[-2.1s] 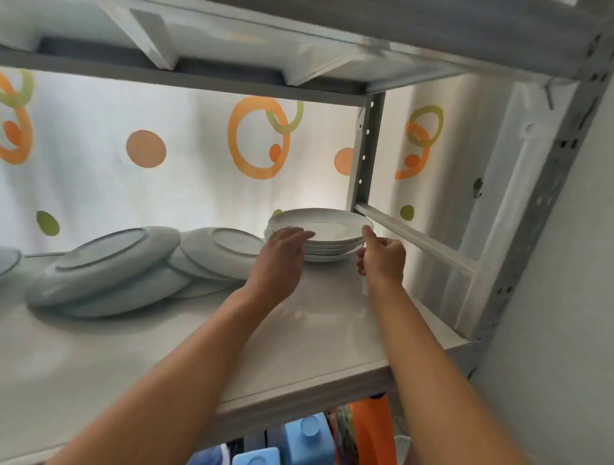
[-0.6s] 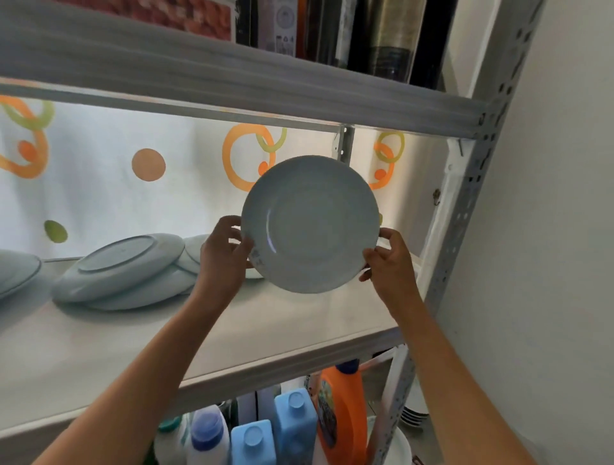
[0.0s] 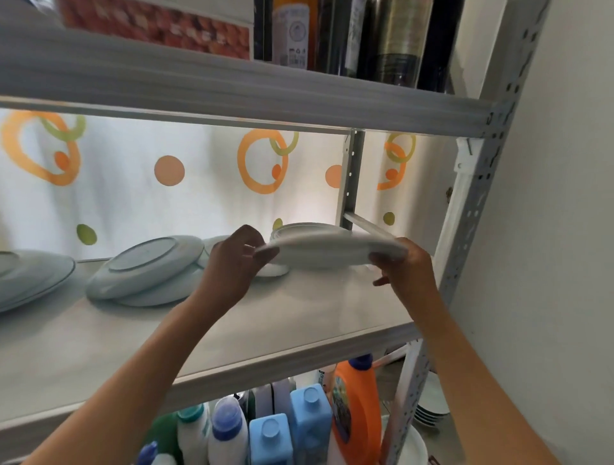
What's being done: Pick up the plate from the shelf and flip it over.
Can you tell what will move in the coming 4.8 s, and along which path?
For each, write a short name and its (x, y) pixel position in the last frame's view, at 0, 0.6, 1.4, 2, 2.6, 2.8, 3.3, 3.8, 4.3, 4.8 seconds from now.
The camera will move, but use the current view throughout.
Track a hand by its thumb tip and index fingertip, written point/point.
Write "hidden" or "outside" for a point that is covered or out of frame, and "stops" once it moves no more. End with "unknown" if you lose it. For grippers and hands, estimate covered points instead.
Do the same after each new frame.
pale ceramic plate: (331, 251) (325, 297) stops
pale ceramic plate: (311, 229) (311, 229) (311, 229) (313, 234) (315, 235) (289, 238) (208, 230) (202, 266) (200, 293) (190, 342)
left hand: (271, 248)/(263, 250) (271, 286)/(266, 283) (277, 262)/(272, 259) (272, 257)/(271, 250) (235, 236)/(248, 235) (216, 215)/(220, 219) (146, 246)/(142, 234) (112, 276)/(125, 271) (127, 294)/(115, 312) (123, 342)/(105, 354)
right hand: (372, 254)/(378, 249) (374, 286)/(366, 283) (362, 244)/(371, 258) (339, 243)/(344, 253) (355, 244)/(351, 246) (336, 249)/(335, 256) (271, 247)/(265, 246) (270, 243)/(266, 231) (252, 258)/(257, 252) (260, 307)/(257, 318)

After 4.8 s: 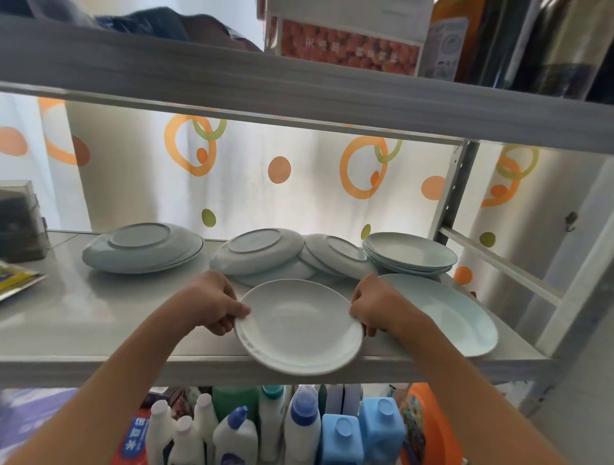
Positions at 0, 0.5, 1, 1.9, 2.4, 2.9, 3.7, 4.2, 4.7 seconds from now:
pale ceramic plate: (410, 250) (410, 250) (410, 250) (429, 235) (429, 234) (447, 269) (459, 296) (451, 310) (443, 313)
left hand: (248, 314)/(235, 321) (254, 291)/(238, 306) (356, 255)/(355, 260) (360, 234)/(358, 241) (355, 238)/(347, 232) (346, 246)/(370, 238) (374, 291)/(367, 293) (360, 287)/(362, 293) (379, 263)/(380, 272)
right hand: (362, 308)/(357, 318) (365, 293)/(370, 302) (421, 262)/(414, 278) (449, 254)/(455, 259) (467, 262)/(464, 281) (486, 283)/(472, 269) (498, 290)/(513, 315) (493, 306)/(500, 331) (495, 288)/(506, 319)

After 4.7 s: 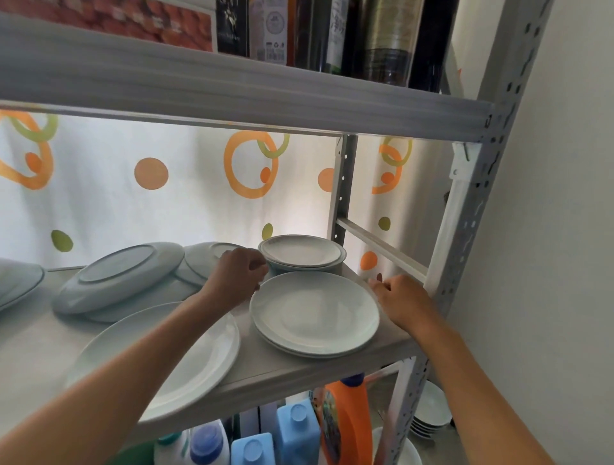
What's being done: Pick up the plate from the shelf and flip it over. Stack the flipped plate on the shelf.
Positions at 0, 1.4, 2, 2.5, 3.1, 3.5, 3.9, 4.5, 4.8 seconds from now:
pale ceramic plate: (300, 250) (308, 256) (193, 249) (152, 274) (159, 289) (164, 346) (162, 353) (175, 358) (175, 358)
pale ceramic plate: hidden hidden hidden (260, 264) (260, 264) (260, 264) (260, 264) (260, 264) (298, 249)
left hand: (261, 268)/(262, 279) (292, 263)/(289, 266) (116, 258)/(110, 243) (51, 283)/(47, 279) (72, 298)/(75, 279) (81, 351)/(85, 345) (85, 358)/(79, 362) (244, 254)/(251, 255) (272, 260)/(291, 249)
right hand: (373, 276)/(384, 304) (350, 266)/(346, 262) (259, 267)/(256, 239) (233, 267)/(225, 261) (233, 271)/(239, 250) (230, 315)/(232, 313) (227, 320)/(236, 327) (292, 266)/(291, 273) (333, 257)/(329, 265)

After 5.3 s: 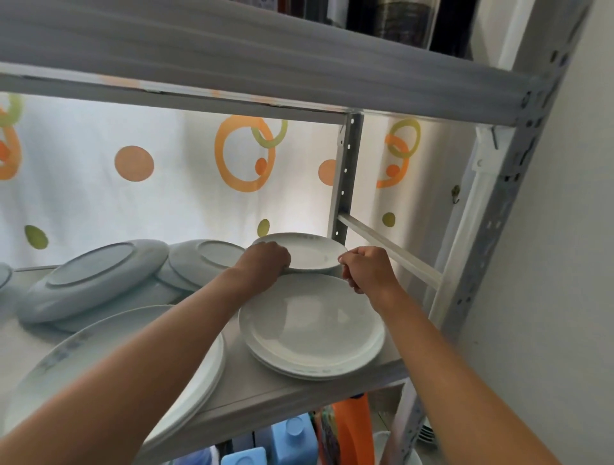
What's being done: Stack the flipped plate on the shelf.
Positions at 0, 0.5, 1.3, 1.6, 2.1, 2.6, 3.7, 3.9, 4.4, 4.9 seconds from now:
pale ceramic plate: (305, 250) (309, 218) (279, 229) (271, 253) (287, 265) (305, 323) (311, 324) stops
pale ceramic plate: hidden (301, 254) (301, 254) (301, 254) (301, 254) (301, 254) (301, 254) (308, 248) (313, 226) (188, 249)
left hand: (275, 263)/(277, 270) (272, 240)/(282, 239) (220, 239)/(214, 231) (192, 226)/(214, 201) (216, 235)/(219, 247) (235, 297)/(227, 316) (279, 267)/(281, 266) (273, 256)/(279, 264) (305, 232)/(302, 230) (105, 250)/(104, 238)
right hand: (345, 260)/(342, 269) (355, 230)/(348, 246) (357, 242)/(360, 244) (371, 257)/(367, 253) (373, 243)/(380, 231) (371, 292)/(374, 290) (340, 265)/(337, 271) (336, 261)/(335, 269) (340, 233)/(341, 232) (253, 252)/(248, 253)

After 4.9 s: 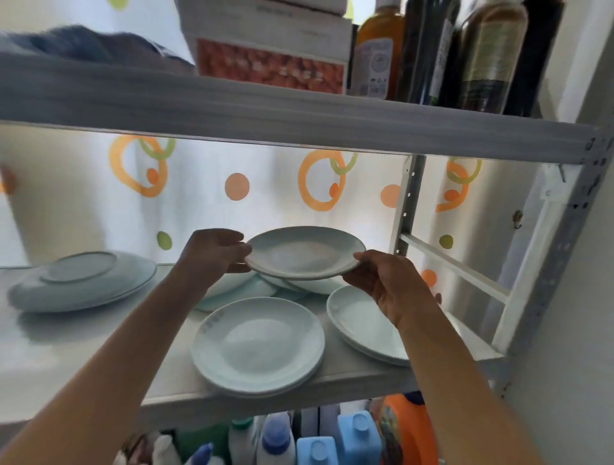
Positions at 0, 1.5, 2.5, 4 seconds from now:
pale ceramic plate: (305, 252) (244, 275) (253, 338) (250, 342)
pale ceramic plate: (315, 284) (315, 284) (315, 284) (307, 247)
left hand: (250, 250)/(246, 242) (186, 249)/(170, 259) (205, 319)/(200, 312) (237, 250)/(244, 248)
right hand: (354, 257)/(350, 258) (290, 309)/(294, 274) (310, 309)/(303, 308) (331, 239)/(329, 238)

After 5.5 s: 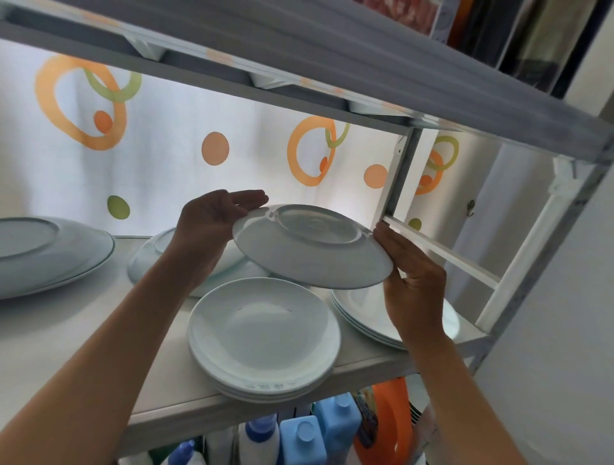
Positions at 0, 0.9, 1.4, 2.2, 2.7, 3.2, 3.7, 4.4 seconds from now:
pale ceramic plate: (313, 246) (271, 315) (265, 335) stops
pale ceramic plate: (168, 247) (168, 247) (168, 247) (192, 242) (210, 173) (288, 213) (318, 226) (399, 287)
left hand: (252, 229)/(245, 223) (231, 275)/(211, 277) (231, 230)/(206, 242) (195, 251)/(203, 235) (168, 204)/(184, 185) (242, 235)/(249, 216) (244, 195)/(265, 201) (310, 248)/(335, 236)
right hand: (380, 255)/(380, 228) (335, 299)/(331, 299) (323, 299)/(327, 304) (318, 291)/(317, 299) (321, 279)/(318, 289) (345, 250)/(342, 240) (377, 261)/(370, 251) (442, 282)/(454, 274)

